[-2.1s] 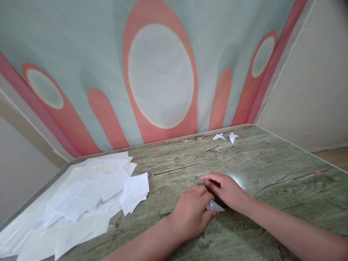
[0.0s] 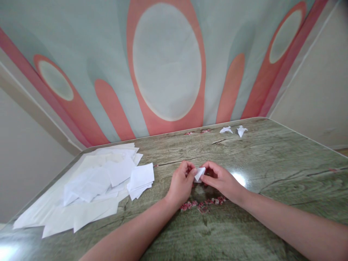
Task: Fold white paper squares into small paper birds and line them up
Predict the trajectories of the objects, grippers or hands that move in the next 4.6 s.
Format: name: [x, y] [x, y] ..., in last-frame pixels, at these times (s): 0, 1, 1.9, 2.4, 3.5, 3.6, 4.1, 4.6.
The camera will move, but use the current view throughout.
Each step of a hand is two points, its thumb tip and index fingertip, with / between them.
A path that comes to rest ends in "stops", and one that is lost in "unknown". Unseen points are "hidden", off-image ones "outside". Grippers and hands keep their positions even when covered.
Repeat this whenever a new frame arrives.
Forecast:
left hand: [197, 170]/[195, 172] [197, 171]/[198, 171] [197, 173]/[197, 175] [201, 174]/[198, 176] [198, 174]/[202, 177] [199, 175]/[201, 179] [200, 176]/[199, 180] [198, 173]/[198, 177]
right hand: [200, 177]/[201, 174] [202, 176]/[204, 172] [208, 171]/[205, 170] [205, 170]/[206, 174] [203, 172]/[203, 174] [204, 170]/[204, 174] [206, 171]/[204, 175] [205, 171]/[204, 167]

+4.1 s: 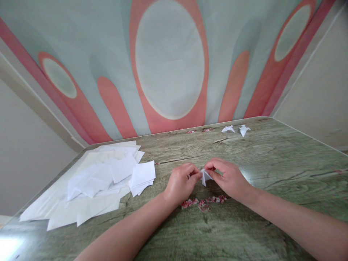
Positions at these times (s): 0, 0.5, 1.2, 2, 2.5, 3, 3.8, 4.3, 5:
small folded white paper: [206, 176] [202, 174] [203, 172] [206, 173] [206, 176] [200, 167] [200, 172] [203, 175] [205, 179]
left hand: [201, 175]/[200, 179] [200, 171]/[199, 175] [198, 166]/[199, 159] [203, 173]/[201, 168] [203, 174]/[202, 172] [198, 169]/[195, 170] [198, 170]/[194, 172] [199, 172]/[198, 163] [202, 175]/[204, 173]
right hand: [207, 170]/[205, 174] [206, 169]/[205, 165] [208, 167]/[205, 169] [207, 168]/[204, 170] [206, 170]/[203, 173] [211, 160]/[209, 158] [205, 177]/[203, 174] [208, 169]/[205, 167] [207, 176]/[205, 171]

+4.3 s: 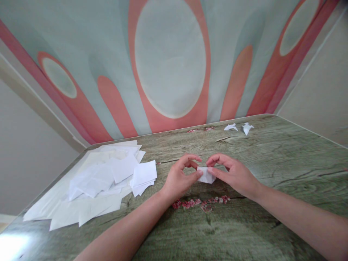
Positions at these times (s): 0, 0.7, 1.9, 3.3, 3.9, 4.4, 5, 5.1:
left hand: [202, 172]/[201, 163] [204, 175]/[206, 173] [200, 170]/[198, 162] [201, 175]/[204, 172] [200, 175]/[203, 171] [200, 175]/[203, 174] stops
right hand: [210, 169]/[208, 166] [210, 176]/[208, 171] [208, 177]/[202, 171] [210, 177]/[205, 171] [209, 175]/[206, 173] [206, 178]/[204, 173] [206, 178]/[207, 177] [207, 177]/[208, 178]

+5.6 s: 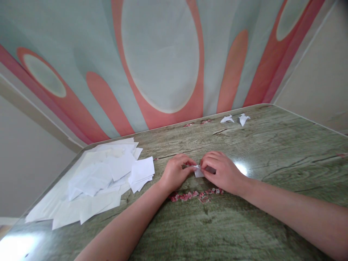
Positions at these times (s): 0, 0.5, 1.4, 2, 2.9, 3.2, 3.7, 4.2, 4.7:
left hand: [197, 169]/[196, 167] [197, 169]/[197, 168] [195, 168]/[196, 167] [195, 169]/[198, 170] [199, 172]/[202, 170] [200, 172]/[201, 171] [200, 172]/[199, 173] [199, 171]/[200, 171] [196, 163]/[191, 158]

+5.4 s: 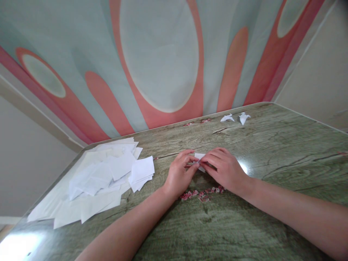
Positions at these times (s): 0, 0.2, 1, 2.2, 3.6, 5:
left hand: [198, 165]/[200, 162] [197, 164]/[199, 165] [198, 165]/[200, 166] [196, 160]/[193, 162] [196, 166]/[198, 163] [194, 166]/[196, 165]

